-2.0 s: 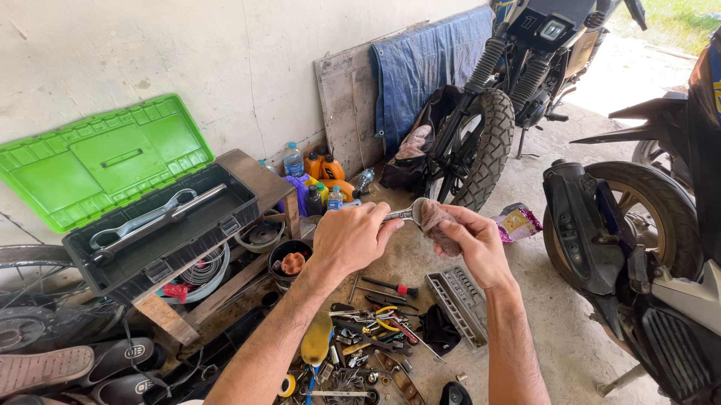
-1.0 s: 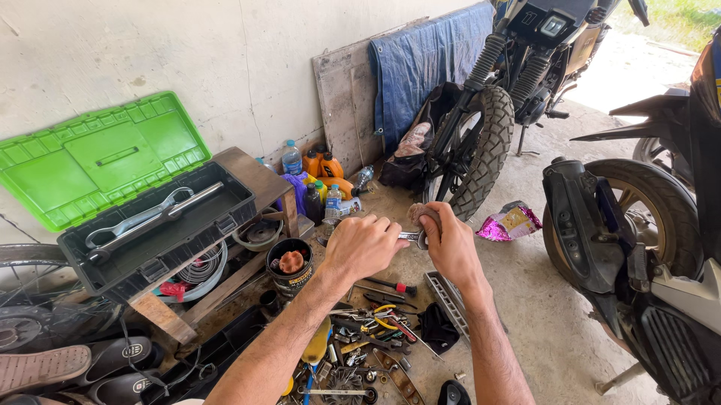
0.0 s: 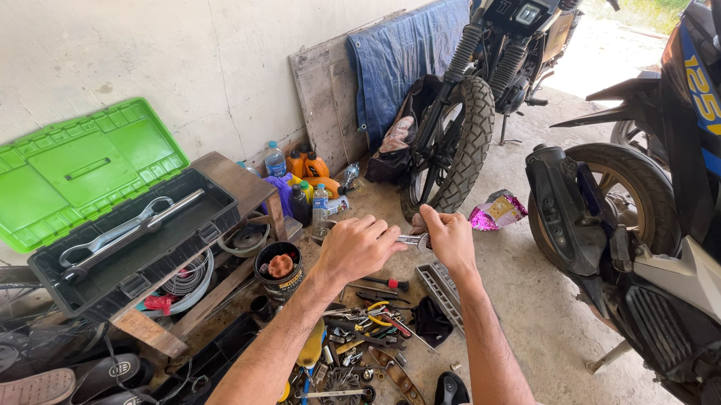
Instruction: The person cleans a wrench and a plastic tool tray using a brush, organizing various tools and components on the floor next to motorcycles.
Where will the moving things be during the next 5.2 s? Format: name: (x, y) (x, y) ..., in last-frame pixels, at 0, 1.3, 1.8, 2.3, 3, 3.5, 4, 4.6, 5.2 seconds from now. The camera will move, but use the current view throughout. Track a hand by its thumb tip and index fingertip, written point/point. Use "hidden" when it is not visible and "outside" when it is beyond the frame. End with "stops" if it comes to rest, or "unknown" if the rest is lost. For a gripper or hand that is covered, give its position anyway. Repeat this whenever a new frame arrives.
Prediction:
silver open-end wrench: (403, 239) (392, 221) (399, 216) (392, 219) (421, 187) (386, 207) (312, 206) (283, 203) (275, 209)
brownish cleaning rag: (420, 224) (424, 213) (419, 208) (410, 217) (419, 217) (395, 240) (365, 255) (354, 232) (343, 225)
left hand: (405, 250)/(390, 236) (394, 229)/(377, 221) (396, 228)/(394, 220) (394, 234)/(394, 225) (400, 244)/(398, 245) (374, 213)/(366, 220) (317, 189)/(325, 216) (282, 191)/(297, 199) (269, 197)/(288, 204)
right hand: (426, 206)/(420, 224) (419, 210)/(412, 209) (427, 203)/(410, 194) (401, 211)/(390, 212) (413, 206)/(402, 210) (382, 235)/(382, 243) (354, 257)/(362, 268) (368, 203)/(340, 196) (353, 205)/(340, 199)

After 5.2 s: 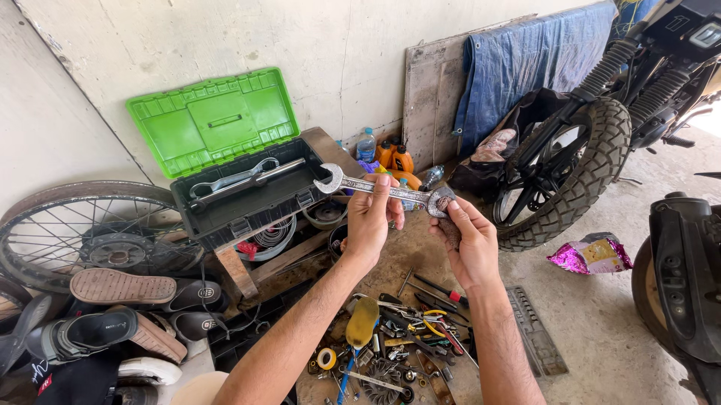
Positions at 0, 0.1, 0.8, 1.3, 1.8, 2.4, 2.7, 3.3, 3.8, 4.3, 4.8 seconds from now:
silver open-end wrench: (383, 191) (381, 191) (372, 188) (331, 197) (309, 230) (320, 256) (325, 262) (322, 253) (287, 236) (273, 225) (265, 215)
brownish cleaning rag: (447, 222) (445, 221) (437, 229) (418, 231) (389, 278) (375, 310) (372, 315) (368, 309) stops
left hand: (384, 178)/(397, 189) (385, 181)/(397, 190) (382, 182)/(391, 192) (336, 186)/(351, 198) (314, 221)/(321, 232) (328, 249)/(331, 260) (334, 257)/(336, 268) (330, 248)/(333, 257) (296, 230)/(303, 240) (287, 222)/(289, 222) (278, 215)/(274, 212)
right hand: (456, 205)/(444, 197) (451, 205)/(440, 199) (436, 215)/(426, 211) (426, 217)/(412, 217) (388, 275)/(389, 263) (376, 317)/(381, 307) (370, 322)/(373, 310) (364, 260)/(361, 258) (313, 255)/(313, 239) (295, 235)/(287, 218) (283, 214)/(273, 205)

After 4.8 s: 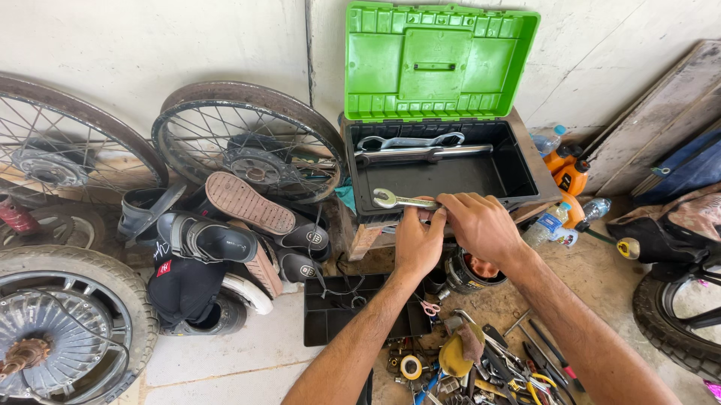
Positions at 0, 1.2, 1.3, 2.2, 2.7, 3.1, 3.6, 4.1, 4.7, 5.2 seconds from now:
silver open-end wrench: (426, 204) (404, 164) (404, 165) (399, 165) (399, 165) (399, 164) (398, 164) (399, 164) (399, 163) (391, 168)
left hand: (442, 211)/(434, 203) (435, 228)/(419, 201) (435, 229)/(417, 202) (430, 230)/(417, 204) (430, 230)/(417, 205) (429, 230)/(417, 205) (430, 230)/(417, 205) (430, 230)/(417, 206) (430, 231)/(417, 205) (435, 231)/(424, 204)
right hand: (450, 213)/(444, 199) (419, 169)/(413, 167) (419, 171)/(412, 167) (410, 170)/(409, 167) (410, 170)/(409, 166) (408, 170)/(406, 157) (408, 169)/(410, 164) (409, 168)/(409, 162) (408, 173)/(406, 157) (419, 173)/(421, 160)

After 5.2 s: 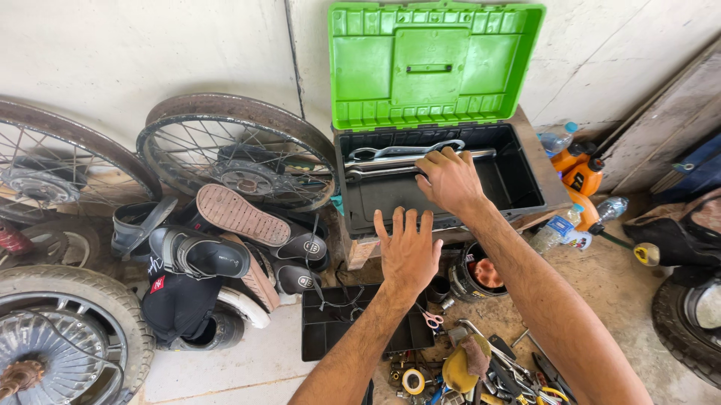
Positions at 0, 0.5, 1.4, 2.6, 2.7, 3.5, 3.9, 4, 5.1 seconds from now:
brownish cleaning rag: (475, 353) (475, 353) (475, 353) (475, 353) (475, 353) (475, 353) (468, 341) (467, 343) (500, 308)
flat yellow plastic bottle: (462, 366) (462, 366) (462, 366) (462, 366) (462, 366) (462, 366) (465, 342) (466, 343) (496, 317)
left hand: (439, 243)/(426, 214) (447, 252)/(441, 222) (498, 335)/(493, 318) (490, 393)/(489, 376) (480, 393)/(481, 373) (454, 383)/(463, 343) (449, 381)/(451, 338) (447, 381)/(450, 340) (455, 325)/(486, 309)
right hand: (421, 179)/(423, 165) (476, 211)/(476, 194) (572, 347)/(566, 318) outside/(556, 389) (544, 404)/(545, 385) (484, 389)/(489, 371) (484, 386)/(489, 370) (484, 386)/(489, 370) (512, 387)/(511, 367)

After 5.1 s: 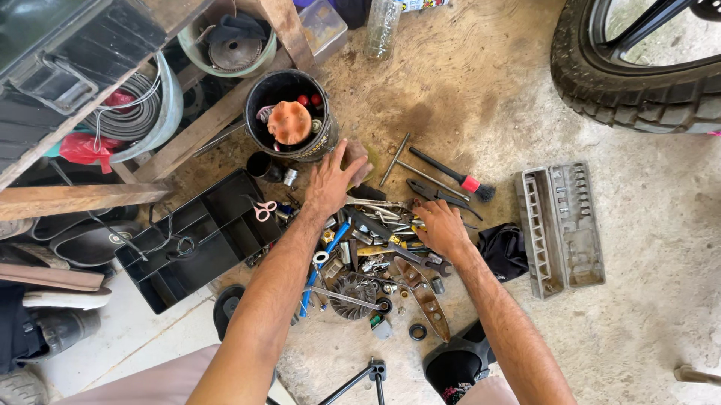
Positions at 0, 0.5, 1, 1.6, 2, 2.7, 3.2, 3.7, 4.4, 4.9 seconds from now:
flat yellow plastic bottle: (362, 171) (344, 168) stops
black thick-handled tool: (370, 224) (370, 224) (370, 224) (366, 216) (370, 221) (432, 196) (439, 195) (455, 195) (455, 190) (452, 183)
left hand: (336, 194)/(365, 158) (333, 206)/(348, 184) (330, 256)/(335, 241) (324, 268)/(332, 250) (325, 270)/(333, 251) (361, 249)/(378, 223) (384, 238)/(404, 209) (389, 250)/(401, 215) (386, 262)/(397, 236) (366, 254)/(372, 242)
right hand: (419, 232)/(415, 210) (423, 232)/(418, 210) (389, 244)/(386, 233) (390, 244)/(385, 228) (390, 241)/(390, 222) (454, 211)/(453, 194) (467, 209)/(464, 193) (475, 214)/(476, 196) (473, 212)/(476, 192) (464, 209)/(466, 194)

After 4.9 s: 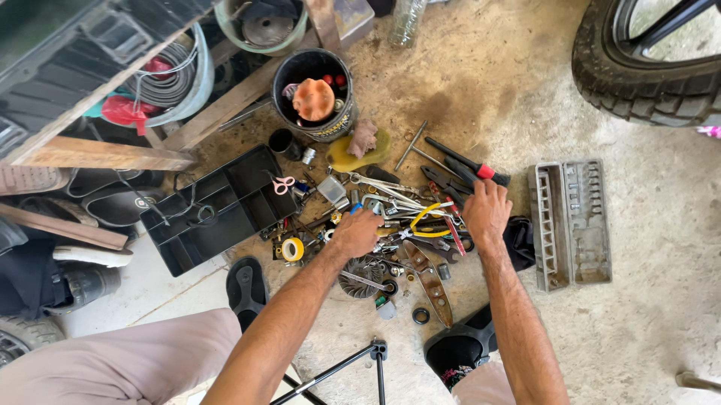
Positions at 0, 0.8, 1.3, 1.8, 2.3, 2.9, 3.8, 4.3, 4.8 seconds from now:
black plastic tool tray: (219, 209) (203, 211) (202, 207) (211, 207) (207, 215) (233, 205) (282, 293) (329, 389) (302, 370)
small pink-handled scissors: (282, 183) (282, 183) (281, 176) (318, 171) (349, 173) (349, 173) hidden hidden hidden
left hand: (373, 238)/(379, 226) (262, 221)/(254, 206) (244, 229)/(240, 212) (237, 208)/(236, 197) (228, 214)/(232, 203) (243, 208)/(251, 196) (290, 224)/(276, 202) (299, 238)/(265, 168) (285, 245)/(270, 213)
right hand: (472, 198)/(475, 184) (323, 216)/(324, 195) (289, 195)/(289, 178) (325, 195)/(327, 181) (350, 202)/(351, 187) (339, 188)/(344, 184) (396, 245)/(430, 189) (434, 331)/(475, 258) (435, 267)/(449, 222)

